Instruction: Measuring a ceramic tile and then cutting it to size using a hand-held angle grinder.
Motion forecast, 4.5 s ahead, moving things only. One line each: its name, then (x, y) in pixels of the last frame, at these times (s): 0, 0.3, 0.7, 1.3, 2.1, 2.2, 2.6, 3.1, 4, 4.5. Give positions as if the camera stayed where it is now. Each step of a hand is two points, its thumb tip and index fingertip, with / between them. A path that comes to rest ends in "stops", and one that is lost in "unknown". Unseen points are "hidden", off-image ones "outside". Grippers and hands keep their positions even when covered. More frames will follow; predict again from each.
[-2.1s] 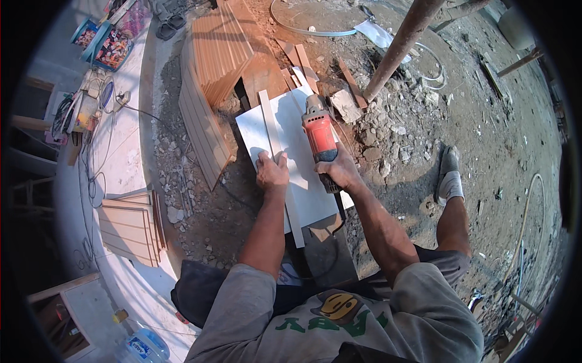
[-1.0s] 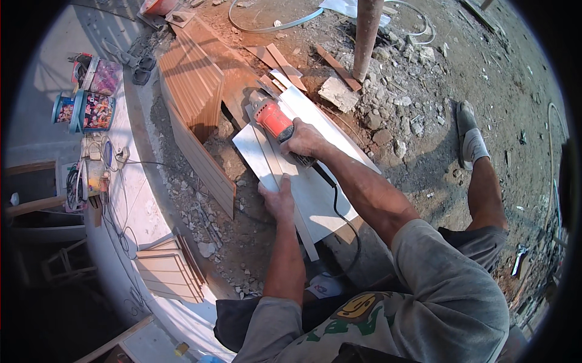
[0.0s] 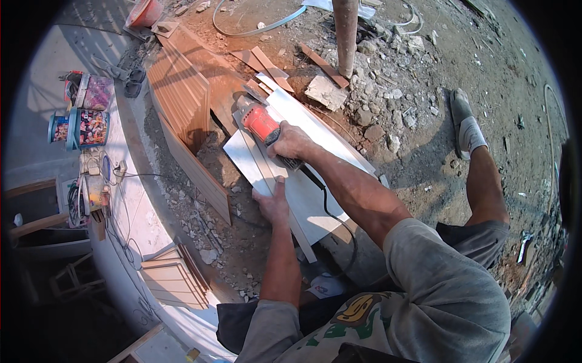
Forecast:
red angle grinder: (262, 125) (261, 125) (261, 123) (261, 124) (264, 128) (264, 129) (267, 132) (271, 137) (279, 145) (283, 148)
right hand: (272, 154)/(282, 135) (271, 154)/(282, 134) (270, 152)/(279, 134) (270, 153)/(280, 136) (273, 158)/(284, 141) (273, 159)/(284, 141) (276, 163)/(287, 143) (280, 167)/(291, 147) (289, 176)/(300, 156) (294, 180)/(303, 160)

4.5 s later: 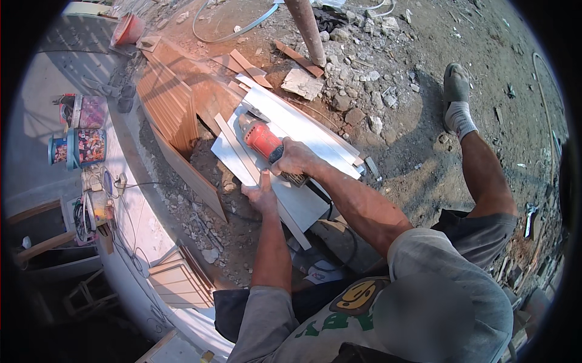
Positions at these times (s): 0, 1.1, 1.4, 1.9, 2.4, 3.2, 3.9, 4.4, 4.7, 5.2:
red angle grinder: (265, 142) (280, 156) (283, 160) (288, 163) (292, 168) (302, 178) (309, 184) (313, 188) stops
right hand: (277, 171)/(287, 151) (290, 185)/(299, 163) (294, 188)/(303, 166) (299, 193)/(309, 170) (308, 200)/(315, 174) (318, 210)/(325, 184) (324, 215)/(330, 188) (330, 220)/(334, 192) stops

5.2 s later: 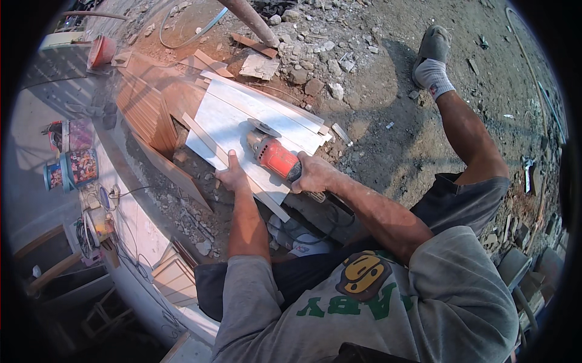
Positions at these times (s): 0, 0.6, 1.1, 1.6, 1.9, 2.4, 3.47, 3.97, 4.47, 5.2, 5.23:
red angle grinder: (280, 161) (289, 167) (296, 173) (288, 166) (295, 173) (304, 178) (313, 185) (317, 186) (320, 187) (314, 158) (320, 150)
large white ceramic tile: (254, 141) (253, 140) (253, 139) (253, 141) (251, 140) (251, 139) (247, 139) (248, 139) (243, 146) stops
right hand: (298, 188)/(303, 163) (308, 196)/(311, 170) (314, 203)/(313, 175) (306, 194)/(308, 171) (313, 202)/(312, 174) (323, 210)/(316, 174) (333, 213)/(334, 183) (336, 215)/(339, 187) (338, 216)/(343, 190) (331, 193)/(331, 161) (337, 188)/(337, 156)

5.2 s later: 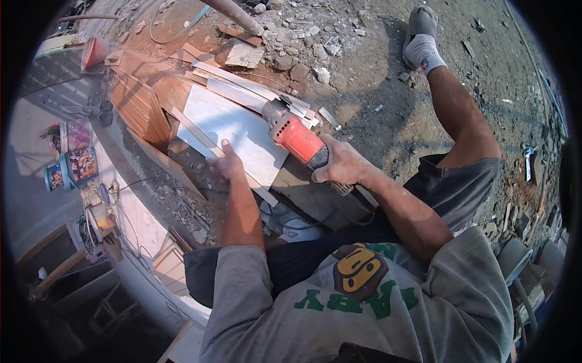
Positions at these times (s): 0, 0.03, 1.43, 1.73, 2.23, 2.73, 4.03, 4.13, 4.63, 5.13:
red angle grinder: (301, 142) (306, 134) (379, 64) (383, 59) (377, 59) (323, 100) (274, 129) (269, 132) (257, 136) (252, 141)
white cut tile strip: (244, 97) (244, 97) (267, 46) (255, 18) (222, 8) (252, 150) (266, 141) (264, 146) (269, 129) (270, 125)
left hand: (226, 141)/(208, 160) (228, 141)/(208, 158) (301, 95)/(301, 90) (272, 61)/(269, 53) (158, 11)/(166, 6) (182, 97)/(193, 93) (237, 114)/(233, 117) (240, 121)/(235, 121) (249, 143)/(256, 136) (258, 145)/(258, 142)
right hand: (318, 178)/(319, 145) (324, 172)/(325, 140) (380, 101)/(384, 84) (383, 98)/(387, 81) (380, 103)/(380, 76) (342, 152)/(335, 108) (283, 166)/(286, 141) (282, 166)/(286, 141) (267, 171)/(280, 148) (259, 172)/(276, 152)

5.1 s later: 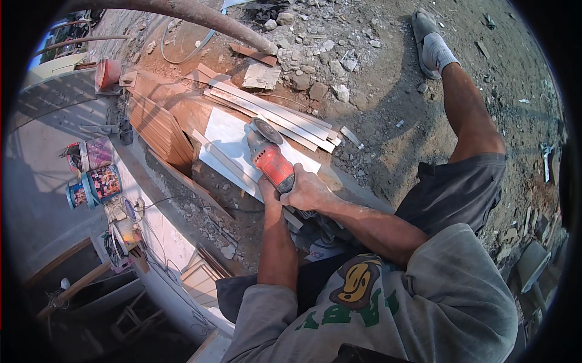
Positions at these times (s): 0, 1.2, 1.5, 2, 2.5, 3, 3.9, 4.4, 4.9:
red angle grinder: (275, 165) (274, 157) (271, 152) (272, 136) (336, 106) (333, 118) (322, 129) (323, 129) (346, 116)
large white ceramic tile: (243, 156) (243, 156) (243, 156) (243, 156) (243, 156) (243, 156) (243, 156) (243, 156) (268, 147)
narrow beige and brown guide strip: (243, 177) (243, 177) (243, 177) (243, 177) (243, 177) (243, 177) (243, 177) (243, 177) (258, 165)
white cut tile strip: (292, 157) (292, 153) (289, 154) (310, 182) (307, 170) (237, 207) (247, 241) (247, 247) (247, 247)
left hand: (281, 167)/(280, 163) (282, 169)/(282, 163) (287, 171)/(282, 163) (293, 164)/(278, 162) (310, 153)/(277, 156) (211, 184)/(216, 178) (256, 236)/(241, 241) (232, 194)/(231, 203) (244, 169)/(259, 175)
right hand: (283, 197)/(299, 175) (284, 188)/(298, 167) (282, 185)/(296, 162) (290, 172)/(298, 147) (343, 148)/(346, 125) (344, 152)/(343, 133) (335, 163)/(335, 142) (335, 165)/(336, 140) (355, 153)/(356, 130)

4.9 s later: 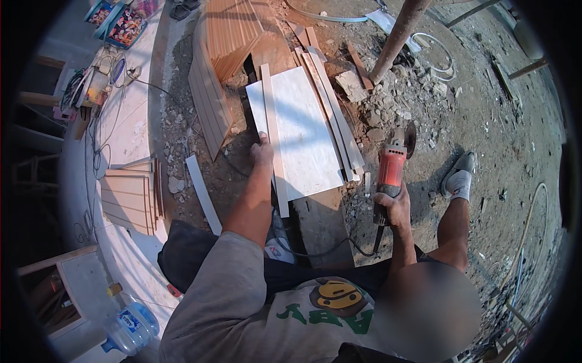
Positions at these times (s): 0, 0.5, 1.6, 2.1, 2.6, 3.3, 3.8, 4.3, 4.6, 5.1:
red angle grinder: (391, 170) (399, 167) (418, 168) (411, 169) (403, 173) stops
large white ceramic tile: (296, 134) (296, 143) (301, 160) (299, 152) stops
narrow beige and brown guide strip: (274, 140) (271, 144) (318, 150) (315, 148) (317, 149) (297, 156) (298, 157) (298, 154) (304, 158) (304, 158)
left hand: (261, 132)/(262, 147) (251, 132)/(257, 148) (338, 167)/(322, 146) (338, 155)/(323, 139) (326, 145)/(305, 132) (295, 144)/(293, 145) (304, 145)/(288, 139) (295, 144)/(290, 145) (307, 146)/(300, 145) (312, 153)/(293, 146)
right hand: (377, 197)/(385, 183) (384, 193)/(392, 180) (403, 190)/(414, 182) (397, 189)/(408, 183) (389, 196)/(398, 187) (390, 202)/(399, 193) stops

